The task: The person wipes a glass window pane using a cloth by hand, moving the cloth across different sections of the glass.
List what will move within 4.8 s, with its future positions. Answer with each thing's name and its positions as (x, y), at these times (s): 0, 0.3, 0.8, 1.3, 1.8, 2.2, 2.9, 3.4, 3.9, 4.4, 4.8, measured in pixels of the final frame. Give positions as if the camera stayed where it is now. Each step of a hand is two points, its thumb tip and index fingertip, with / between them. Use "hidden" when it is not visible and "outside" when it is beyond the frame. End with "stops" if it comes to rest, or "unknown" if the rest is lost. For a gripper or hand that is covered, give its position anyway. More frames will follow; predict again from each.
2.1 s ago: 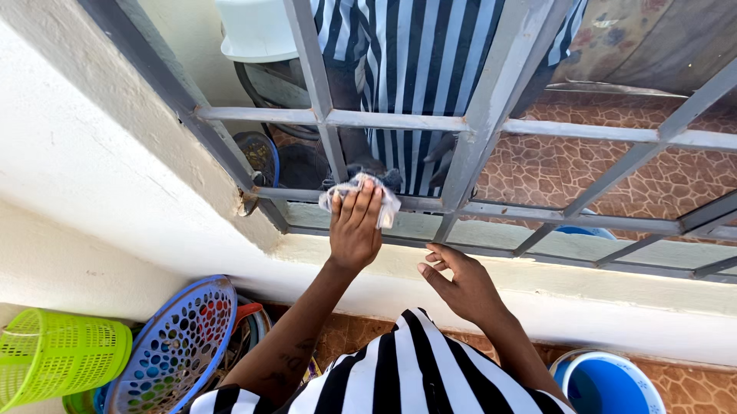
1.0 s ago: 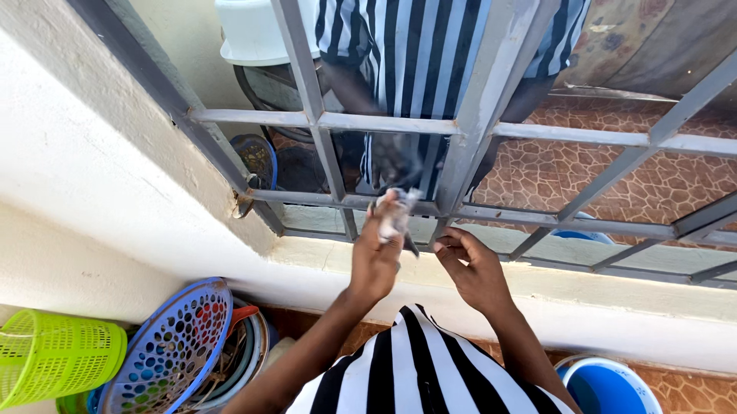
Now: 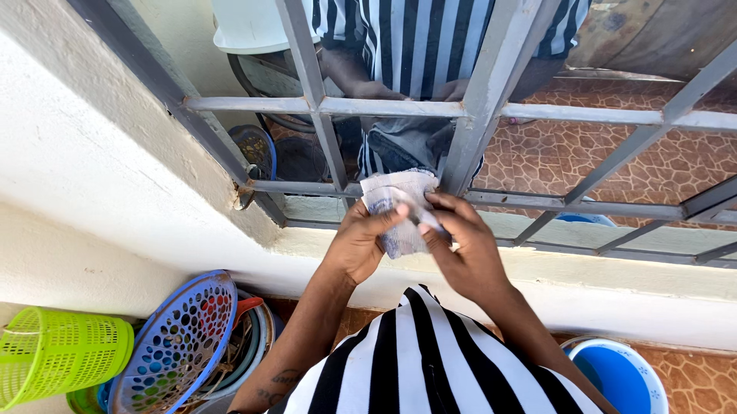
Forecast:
white cloth with blue print: (401, 209) (418, 226) (434, 243) (427, 238) (505, 224) (503, 108) outside (541, 69) (698, 20) (713, 35) (689, 74)
left hand: (403, 207)/(407, 192) (409, 223)/(412, 204) (413, 221)/(426, 217) (422, 237)/(431, 224) (493, 293)/(484, 241) (467, 274)/(458, 236) (454, 269)/(449, 238) (473, 268)/(468, 233) (484, 256)/(474, 228) stops
right hand: (421, 231)/(419, 214) (456, 202)/(443, 200) (463, 233)/(463, 218) (472, 236)/(485, 212) (542, 216)/(510, 197) (457, 150)/(505, 97) (503, 65)/outside (489, 119)/(557, 46) (605, 49)/(700, 2) (633, 55)/outside (637, 75)/outside

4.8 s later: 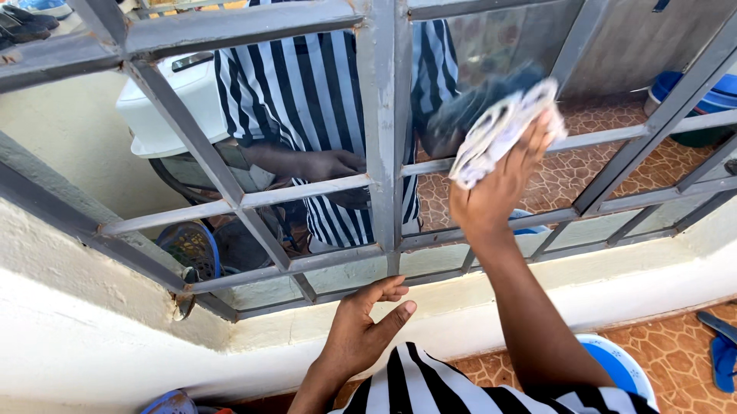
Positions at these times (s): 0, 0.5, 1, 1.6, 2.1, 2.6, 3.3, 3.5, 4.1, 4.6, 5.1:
white cloth with blue print: (504, 131) (508, 163) (477, 156) (457, 175) (454, 189) (492, 172) (452, 184) (500, 169) (543, 153) (594, 139) (656, 119)
left hand: (412, 306)/(402, 277) (413, 310)/(401, 279) (421, 315)/(410, 284) (404, 318)/(393, 290) (403, 308)/(389, 283) (403, 308)/(390, 280) (421, 310)/(407, 281) (415, 309)/(400, 282) (434, 308)/(418, 283) (458, 302)/(440, 276) (468, 302)/(451, 276)
right hand: (472, 136)/(529, 104) (471, 173)/(511, 136) (458, 170)/(480, 140) (429, 197)/(456, 154) (423, 211)/(447, 165) (470, 193)/(511, 150) (442, 203)/(465, 170) (488, 173)/(511, 153) (518, 171)/(552, 149) (575, 161)/(598, 137) (610, 123)/(630, 114)

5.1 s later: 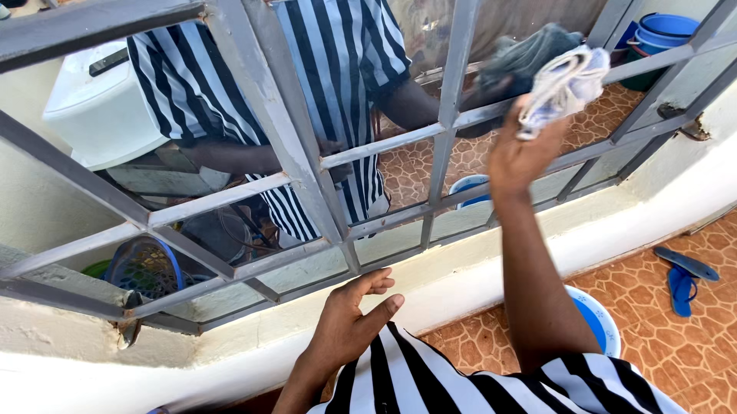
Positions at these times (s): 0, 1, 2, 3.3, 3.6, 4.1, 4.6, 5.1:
white cloth with blue print: (564, 87) (611, 13) (574, 13) (476, 89) (475, 64) (570, 39) outside (614, 2)
left hand: (400, 297)/(387, 270) (397, 300)/(384, 274) (394, 298)/(382, 274) (391, 299)/(380, 277) (397, 303)/(386, 275) (388, 304)/(376, 281) (393, 307)/(381, 283) (385, 303)/(371, 281)
right hand: (520, 95)/(542, 84) (551, 31)/outside (523, 33)/outside (449, 125)/(469, 80) (448, 132)/(465, 65) (512, 70)/(567, 49) (556, 24)/outside (560, 29)/outside

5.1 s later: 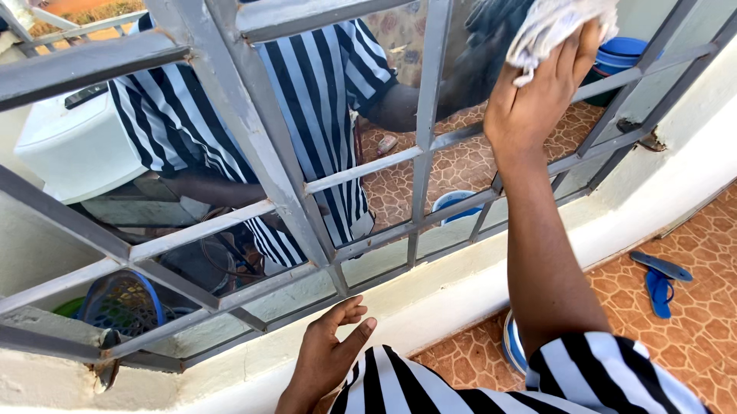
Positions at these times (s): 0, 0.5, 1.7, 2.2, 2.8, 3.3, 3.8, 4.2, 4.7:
white cloth with blue print: (558, 28) (554, 36) (445, 120) (441, 147) (438, 101) (434, 54) (370, 71) (364, 106) (308, 63)
left hand: (373, 322)/(359, 300) (376, 324)/(363, 298) (375, 326)/(362, 304) (370, 325)/(358, 301) (367, 330)/(355, 305) (371, 329)/(359, 306) (338, 341)/(327, 315) (319, 347)/(306, 327) (324, 351)/(314, 332)
right hand: (514, 53)/(554, 10) (512, 65)/(542, 24) (427, 143)/(467, 105) (417, 173)/(429, 134) (416, 150)/(433, 111) (413, 102)/(423, 53) (331, 124)/(366, 68) (331, 151)/(341, 112) (278, 109)/(324, 56)

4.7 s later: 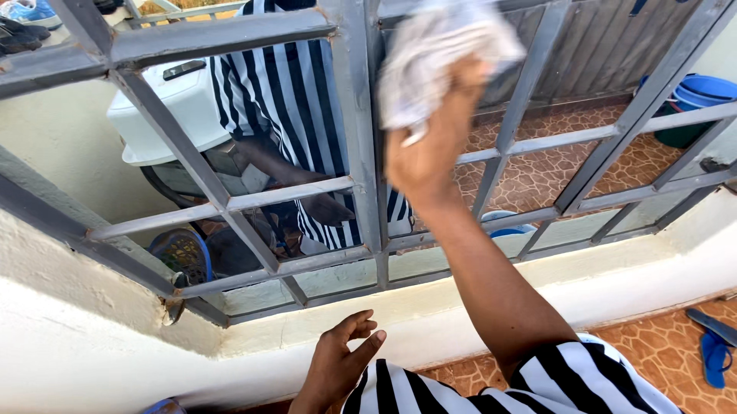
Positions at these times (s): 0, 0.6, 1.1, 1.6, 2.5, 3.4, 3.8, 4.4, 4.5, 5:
white cloth with blue print: (443, 60) (510, 52) (421, 108) (413, 98) (501, 167) (494, 107) (507, 59) (412, 147) (453, 140) (506, 44)
left hand: (381, 333)/(370, 314) (382, 335)/(369, 312) (386, 336)/(372, 315) (373, 335)/(359, 317) (395, 330)/(379, 310) (401, 335)/(388, 308) (396, 330)/(382, 305) (393, 330)/(378, 310) (392, 337)/(378, 310) (385, 336)/(368, 316)
right hand: (406, 97)/(458, 55) (464, 86)/(501, 31) (395, 153)/(405, 111) (381, 152)/(389, 107) (462, 189)/(475, 164) (460, 146)/(483, 102) (463, 114)/(487, 75) (404, 184)/(412, 136) (420, 172)/(432, 138) (461, 95)/(497, 35)

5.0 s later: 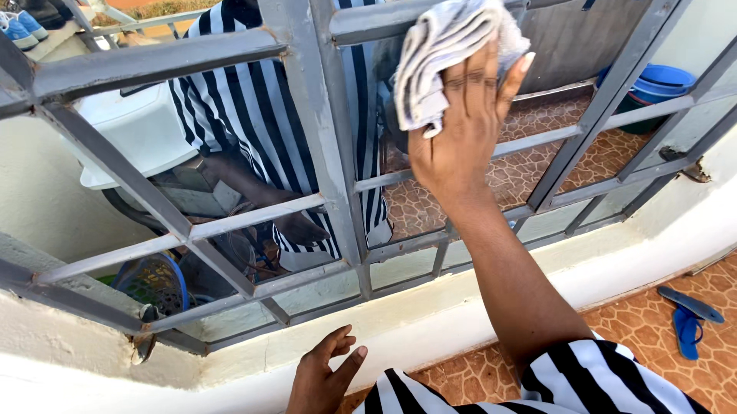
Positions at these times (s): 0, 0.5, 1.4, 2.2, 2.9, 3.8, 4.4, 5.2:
white cloth with blue print: (455, 55) (470, 80) (395, 52) (322, 302) (190, 306) (307, 220) (277, 168) (162, 143)
left hand: (363, 348)/(347, 328) (362, 346)/(347, 322) (339, 359)/(328, 336) (280, 307)/(306, 273) (135, 323)/(164, 277) (319, 266)/(306, 214) (317, 197)/(284, 149) (239, 155)/(163, 120)
right hand: (416, 106)/(447, 46) (429, 127)/(464, 80) (351, 112)/(370, 66) (350, 272)/(323, 263) (329, 266)/(327, 255) (345, 222)/(352, 201) (346, 208)/(358, 191) (347, 201)/(358, 193)

